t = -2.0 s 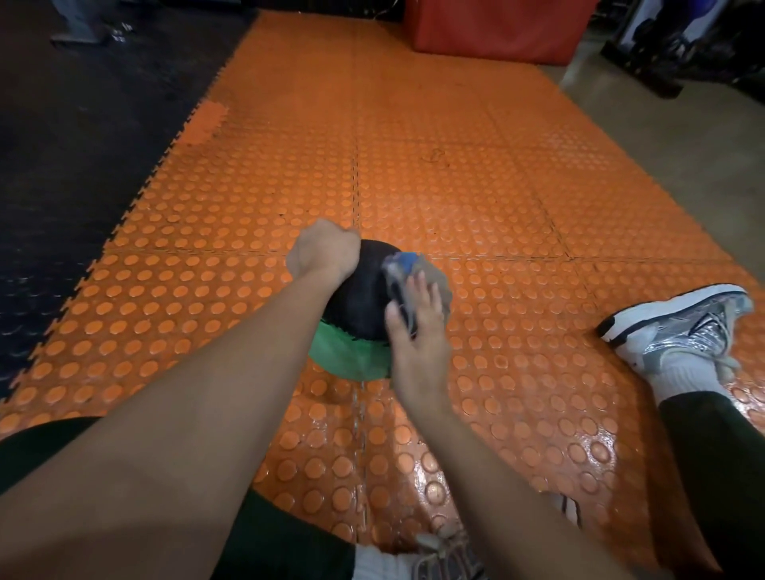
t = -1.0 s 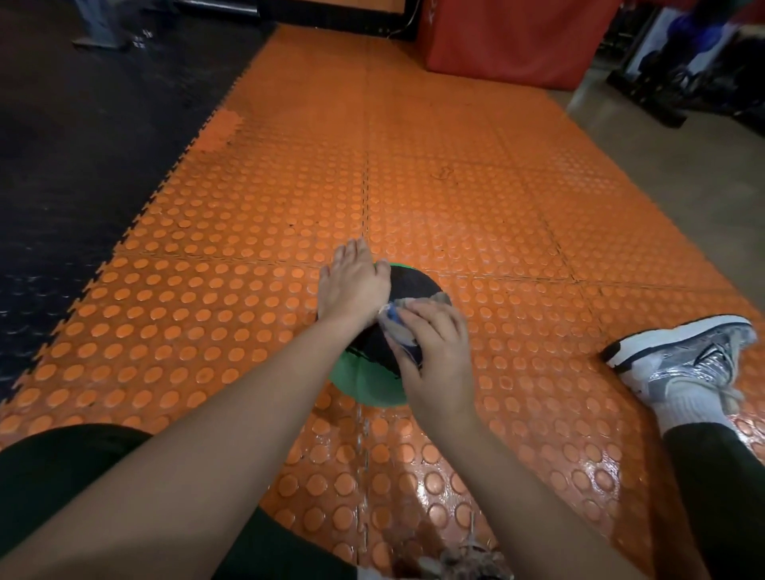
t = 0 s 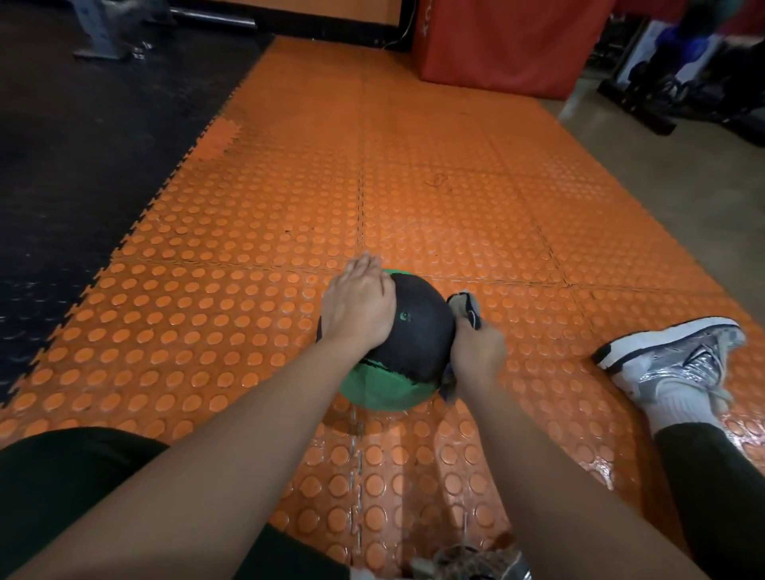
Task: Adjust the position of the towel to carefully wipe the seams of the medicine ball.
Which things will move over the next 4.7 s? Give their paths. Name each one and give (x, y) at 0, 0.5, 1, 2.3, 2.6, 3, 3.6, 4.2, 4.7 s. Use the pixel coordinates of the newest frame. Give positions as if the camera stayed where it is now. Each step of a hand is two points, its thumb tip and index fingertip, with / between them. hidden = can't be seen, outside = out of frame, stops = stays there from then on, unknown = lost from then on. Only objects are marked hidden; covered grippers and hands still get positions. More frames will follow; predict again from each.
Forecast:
green and black medicine ball: (387, 341) (387, 336) (385, 329) (352, 342) (360, 344) (346, 341) (337, 339) (337, 340) (344, 336)
grey and blue patterned towel: (463, 325) (433, 274) (399, 324) (377, 338) (451, 332) (437, 301) (383, 271) (389, 282) (392, 282)
left hand: (380, 269)/(372, 250) (380, 264)/(371, 249) (396, 256)/(380, 259) (340, 258)/(321, 225) (383, 271)/(365, 254) (365, 265)/(367, 252) (350, 260)/(360, 266) (356, 257)/(366, 260) (359, 261)/(363, 274)
right hand: (461, 308)/(456, 337) (431, 265)/(436, 288) (407, 342)/(401, 309) (375, 353)/(375, 328) (443, 311)/(439, 314) (425, 283)/(422, 281) (373, 260)/(379, 273) (387, 270)/(392, 278) (385, 270)/(390, 273)

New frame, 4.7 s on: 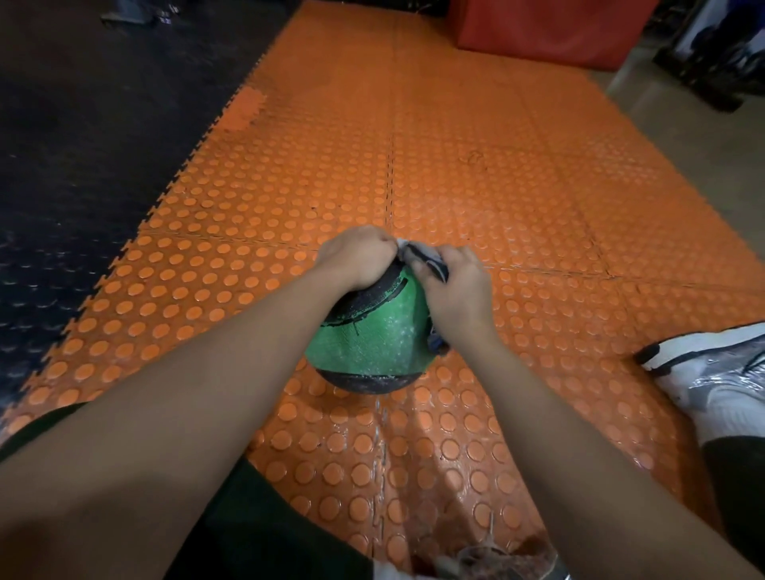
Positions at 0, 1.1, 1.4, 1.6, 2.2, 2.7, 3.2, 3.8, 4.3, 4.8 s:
green and black medicine ball: (373, 323) (371, 318) (382, 323) (384, 323) (381, 321) (372, 322) (366, 330) (387, 332) (383, 341) (389, 333)
grey and blue patterned towel: (427, 268) (411, 280) (442, 268) (435, 283) (416, 258) (423, 249) (418, 277) (393, 246) (384, 318) (407, 244)
left hand: (392, 243)/(395, 258) (388, 239)/(387, 250) (399, 242)/(395, 250) (401, 239)/(394, 252) (386, 239)/(385, 254) (382, 240)/(393, 246) (388, 248)/(397, 250) (361, 259)/(366, 246) (361, 254)/(379, 251) (355, 262)/(369, 247)
right hand: (420, 255)/(425, 258) (406, 279)/(411, 265) (443, 255)/(446, 261) (430, 275)/(432, 276) (398, 263)/(395, 254) (415, 251)/(418, 278) (410, 282)/(407, 295) (387, 234)/(394, 265) (381, 312)/(409, 338) (404, 232)/(413, 265)

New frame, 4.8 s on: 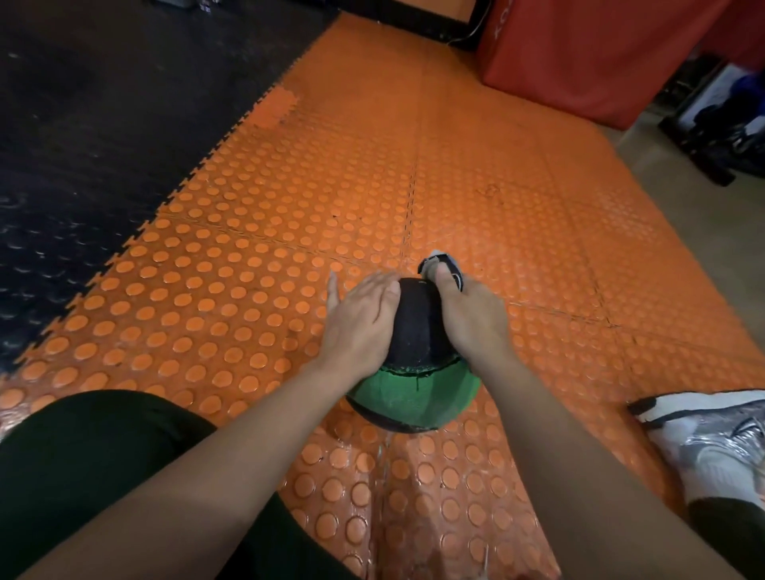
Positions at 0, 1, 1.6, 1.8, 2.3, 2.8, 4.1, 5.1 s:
green and black medicine ball: (412, 355) (417, 358) (416, 364) (418, 362) (418, 357) (395, 344) (417, 346) (421, 350)
grey and blue patterned towel: (440, 270) (411, 266) (463, 281) (425, 275) (444, 314) (446, 281) (459, 264) (477, 285)
left hand: (393, 282)/(401, 267) (447, 347)/(384, 265) (444, 371)/(396, 263) (448, 382)/(405, 261) (448, 360)/(406, 255) (425, 272)/(419, 258) (394, 278)/(393, 280) (425, 280)/(429, 266)
right hand: (442, 260)/(441, 291) (410, 256)/(414, 286) (472, 228)/(459, 245) (428, 266)/(414, 287) (466, 295)/(468, 329) (430, 276)/(426, 275) (455, 259)/(454, 287) (475, 284)/(477, 314)

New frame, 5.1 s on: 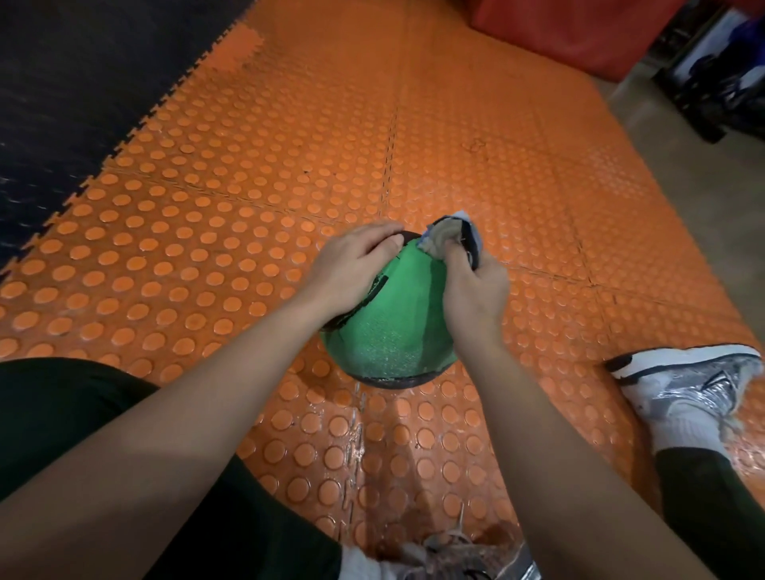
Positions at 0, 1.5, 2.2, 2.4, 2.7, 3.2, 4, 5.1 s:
green and black medicine ball: (394, 311) (350, 299) (356, 296) (357, 298) (356, 292) (352, 302) stops
grey and blue patterned towel: (452, 239) (377, 266) (381, 279) (390, 215) (382, 300) (392, 255) (345, 247) (356, 297)
left hand: (397, 235)/(403, 221) (354, 217)/(368, 213) (355, 213)/(373, 214) (351, 213)/(365, 212) (345, 210)/(360, 206) (342, 214)/(362, 213) (339, 224)/(365, 218) (358, 219)/(361, 217)
right hand: (450, 238)/(451, 270) (364, 269)/(368, 257) (372, 286)/(377, 267) (384, 210)/(393, 221) (375, 305)/(379, 284) (383, 251)/(391, 252) (343, 233)/(330, 252) (356, 286)/(346, 296)

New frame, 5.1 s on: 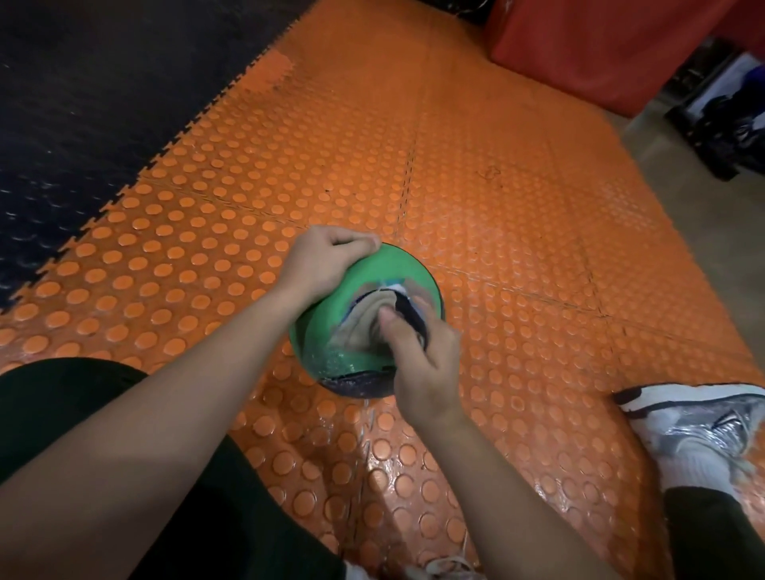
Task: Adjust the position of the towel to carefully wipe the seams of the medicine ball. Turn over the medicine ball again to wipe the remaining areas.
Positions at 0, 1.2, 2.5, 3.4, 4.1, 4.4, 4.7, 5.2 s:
green and black medicine ball: (366, 321) (371, 317) (366, 307) (369, 312) (359, 306) (359, 300) (348, 293) (349, 290)
grey and blue patterned towel: (379, 317) (407, 269) (400, 317) (437, 276) (427, 262) (411, 304) (404, 278) (398, 286)
left hand: (380, 240)/(383, 238) (392, 244)/(403, 241) (372, 228)/(384, 228) (390, 234)/(389, 227) (404, 241)/(402, 223) (391, 223)/(395, 223) (354, 217)/(363, 214) (350, 211)/(355, 207)
right hand: (380, 307)/(370, 315) (412, 282)/(413, 261) (387, 297)/(391, 307) (428, 267)/(430, 277) (416, 250)/(420, 259) (402, 294)/(414, 317) (394, 270)/(407, 289) (390, 280)/(404, 297)

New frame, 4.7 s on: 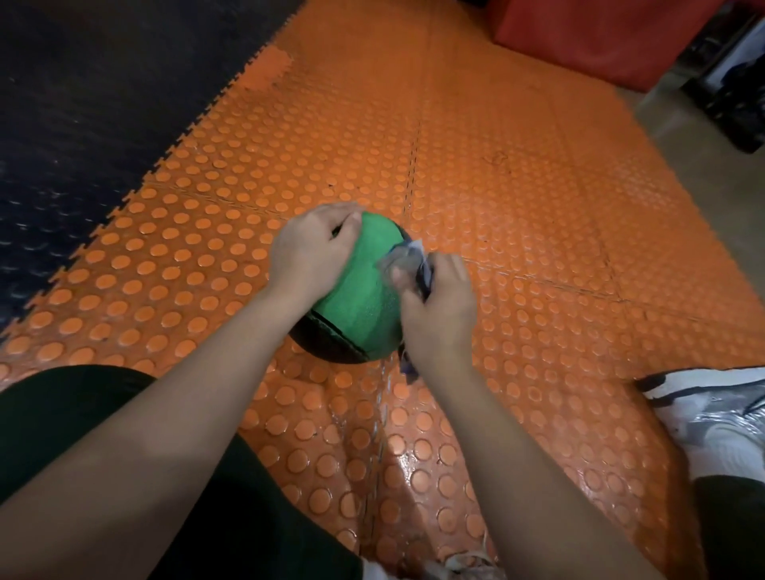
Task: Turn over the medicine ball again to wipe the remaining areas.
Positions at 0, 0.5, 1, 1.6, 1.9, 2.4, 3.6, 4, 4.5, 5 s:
green and black medicine ball: (354, 288) (354, 286) (353, 281) (356, 280) (352, 281) (352, 280) (359, 296) (372, 290) (354, 273) (355, 269)
grey and blue patterned towel: (409, 270) (404, 279) (392, 291) (410, 237) (384, 292) (386, 287) (387, 238) (425, 247) (432, 261) (408, 280)
left hand: (356, 210)/(365, 207) (351, 204)/(357, 200) (343, 199)/(349, 196) (366, 206)/(356, 194) (360, 205)/(348, 193) (357, 202)/(350, 193) (358, 226)/(368, 215) (405, 233)/(412, 211) (381, 206)/(367, 190) (397, 209)/(384, 190)
right hand: (399, 263)/(412, 281) (395, 273)/(410, 290) (386, 285)/(399, 302) (404, 227)/(410, 244) (372, 281)/(380, 298) (374, 282)/(388, 294) (388, 250)/(399, 240) (414, 230)/(419, 233) (426, 243)/(423, 259) (400, 267)/(403, 283)

